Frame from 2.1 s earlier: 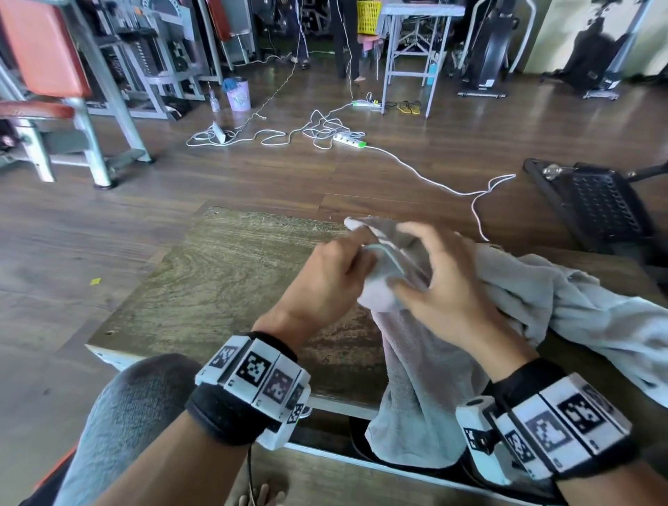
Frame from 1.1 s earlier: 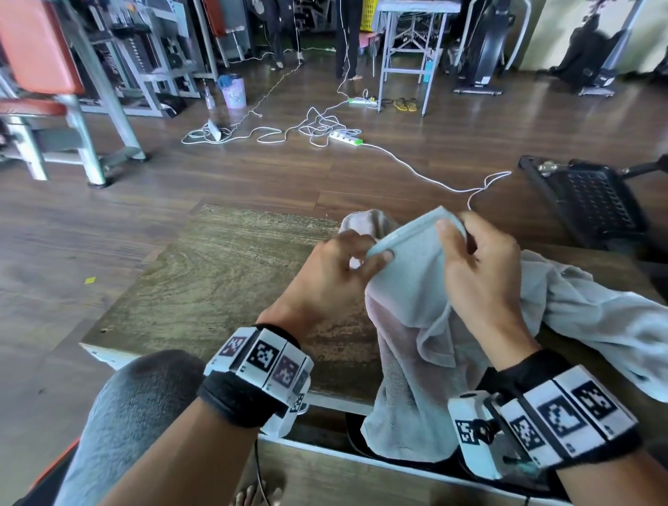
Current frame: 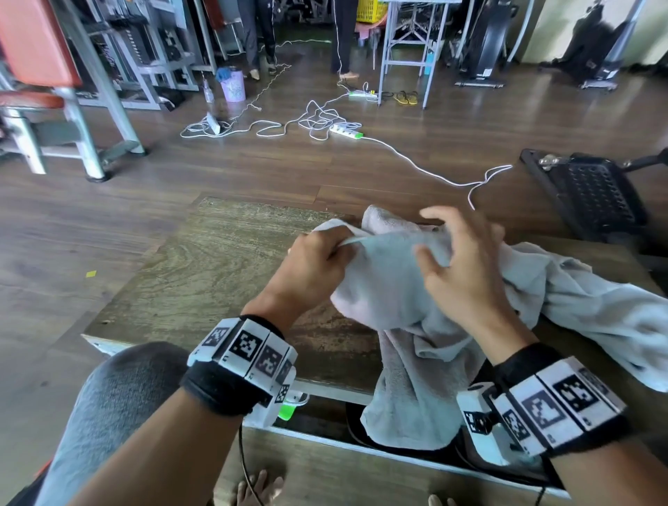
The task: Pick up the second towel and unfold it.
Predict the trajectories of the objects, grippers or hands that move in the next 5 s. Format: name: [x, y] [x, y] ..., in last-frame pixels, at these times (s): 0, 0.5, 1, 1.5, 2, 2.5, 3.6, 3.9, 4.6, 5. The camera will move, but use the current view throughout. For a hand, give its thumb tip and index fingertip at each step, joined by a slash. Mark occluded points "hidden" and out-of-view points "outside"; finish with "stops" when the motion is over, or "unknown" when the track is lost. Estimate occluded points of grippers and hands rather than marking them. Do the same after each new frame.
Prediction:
small grey towel with checkered stripe: [395, 282] [393, 277] [391, 271] [383, 281] [378, 277] [358, 299] [413, 284] [428, 280] [396, 318] [397, 293]
left hand: [348, 247]/[348, 258] [329, 237]/[333, 247] [334, 250]/[335, 249] [339, 250]/[339, 260] [314, 237]/[309, 260] [361, 250]/[349, 270] [365, 259]/[337, 271] [330, 249]/[326, 258] [380, 311]/[387, 298] [386, 250]/[383, 265]
right hand: [419, 246]/[419, 220] [437, 240]/[427, 226] [427, 219]/[424, 238] [394, 271]/[402, 233] [414, 254]/[409, 237] [366, 266]/[362, 262] [449, 239]/[453, 260] [517, 224]/[512, 240] [432, 309]/[442, 324] [455, 254]/[440, 255]

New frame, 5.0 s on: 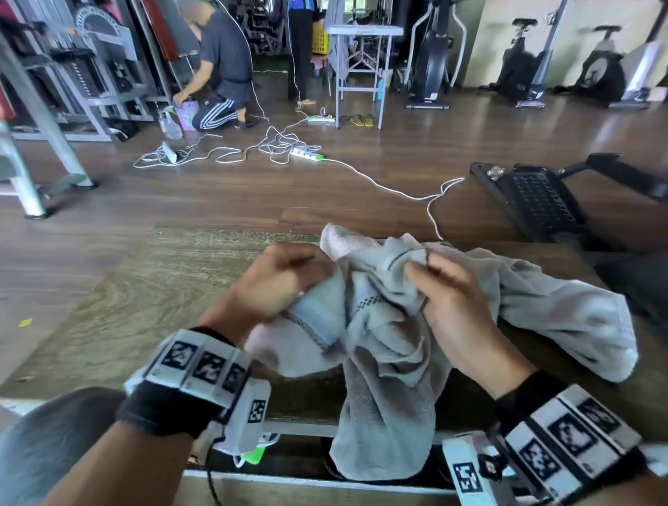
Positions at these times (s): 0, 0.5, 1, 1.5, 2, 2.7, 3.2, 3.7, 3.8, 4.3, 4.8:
small grey towel with checkered stripe: [350, 311] [329, 380] [289, 372] [259, 240] [257, 176] [241, 200] [208, 265] [206, 488] [206, 459] [243, 358] [257, 359]
left hand: [334, 267]/[333, 283] [322, 352]/[324, 357] [296, 340]/[299, 334] [258, 200]/[271, 200] [168, 144]/[170, 151] [126, 174]/[137, 179] outside/[1, 270] outside outside [90, 298]/[96, 303] [151, 309]/[153, 304]
right hand: [403, 265]/[389, 267] [360, 343]/[370, 358] [313, 360]/[322, 366] [302, 200]/[315, 216] [333, 148]/[330, 151] [321, 182]/[317, 188] [367, 238]/[369, 249] [407, 356]/[409, 386] [389, 324]/[391, 339] [318, 254]/[332, 260] [296, 269]/[297, 272]

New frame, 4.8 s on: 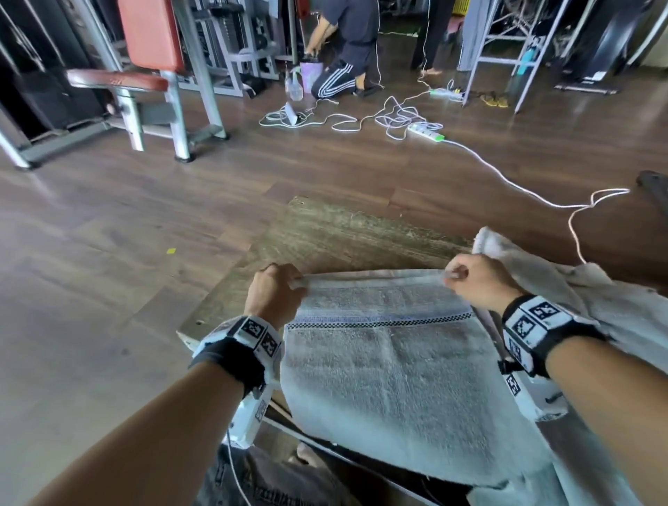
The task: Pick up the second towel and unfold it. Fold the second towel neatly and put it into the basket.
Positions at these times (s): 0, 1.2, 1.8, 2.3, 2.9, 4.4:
small grey towel with checkered stripe: [397, 365] [402, 368] [407, 381] [408, 388] [392, 384] [404, 384]
left hand: [305, 286]/[307, 281] [326, 291]/[321, 292] [320, 291]/[310, 291] [309, 334]/[304, 335] [316, 320]/[311, 319] [344, 307]/[340, 304]
right hand: [449, 277]/[449, 281] [444, 291]/[452, 290] [512, 304]/[524, 304] [492, 289]/[478, 299] [433, 282]/[427, 293] [518, 340]/[508, 339]

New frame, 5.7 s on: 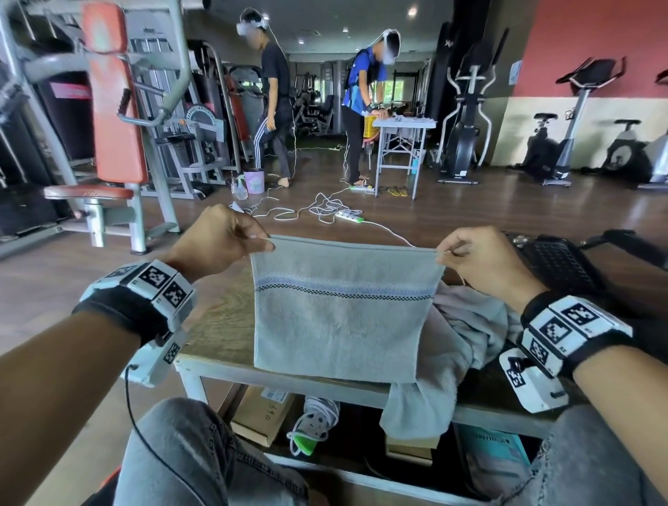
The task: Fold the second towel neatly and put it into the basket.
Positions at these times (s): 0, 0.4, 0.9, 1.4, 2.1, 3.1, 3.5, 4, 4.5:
small grey towel with checkered stripe: [340, 308] [342, 310] [328, 287] [308, 269] [312, 333] [329, 271] [358, 337] stops
left hand: [272, 247]/[266, 245] [257, 239]/[257, 245] [253, 212]/[255, 217] [239, 250]/[237, 258] [250, 306]/[251, 308] [267, 258]/[269, 255] [302, 348]/[295, 350] [296, 345]/[281, 357] [300, 350]/[284, 351]
right hand: [437, 258]/[438, 255] [438, 252]/[434, 252] [409, 227]/[406, 230] [386, 259]/[383, 260] [367, 303]/[367, 306] [398, 265]/[394, 264] [439, 361]/[437, 361] [434, 347]/[443, 362] [439, 357]/[444, 362]

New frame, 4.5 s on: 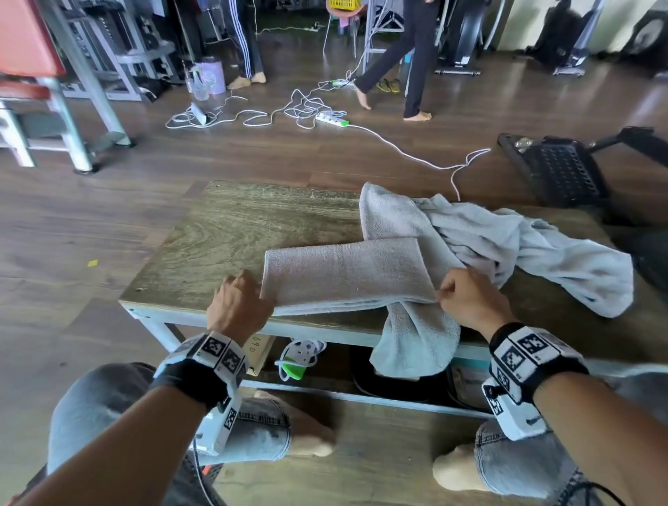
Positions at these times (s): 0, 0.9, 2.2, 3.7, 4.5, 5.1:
small grey towel with checkered stripe: [348, 275] [346, 276] [343, 278] [337, 254] [321, 266] [327, 268]
left hand: [277, 292]/[258, 294] [349, 270]/[347, 247] [303, 278]/[283, 252] [312, 277]/[289, 243] [278, 328]/[317, 282] [291, 330]/[313, 289]
right hand: [440, 292]/[446, 298] [355, 271]/[352, 247] [373, 266]/[405, 243] [373, 203]/[374, 197] [367, 308]/[335, 282] [358, 335]/[337, 290]

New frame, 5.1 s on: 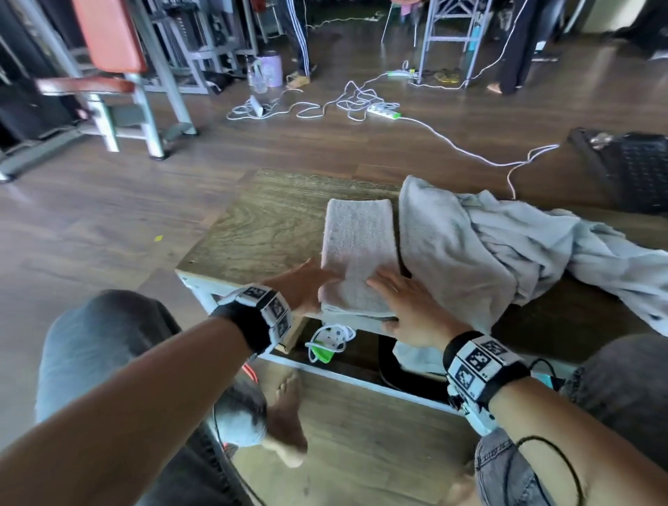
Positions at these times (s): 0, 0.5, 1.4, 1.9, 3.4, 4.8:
small grey towel with checkered stripe: [359, 257] [361, 254] [360, 289] [361, 285] [329, 262] [352, 278]
left hand: [319, 311]/[344, 275] [340, 304]/[353, 278] [340, 290]/[341, 281] [340, 260]/[327, 250] [351, 276]/[363, 271] [347, 276]/[347, 250]
right hand: [383, 324]/[367, 278] [380, 319]/[368, 280] [382, 276]/[378, 268] [392, 262]/[394, 274] [366, 294]/[364, 289] [354, 291]/[356, 263]

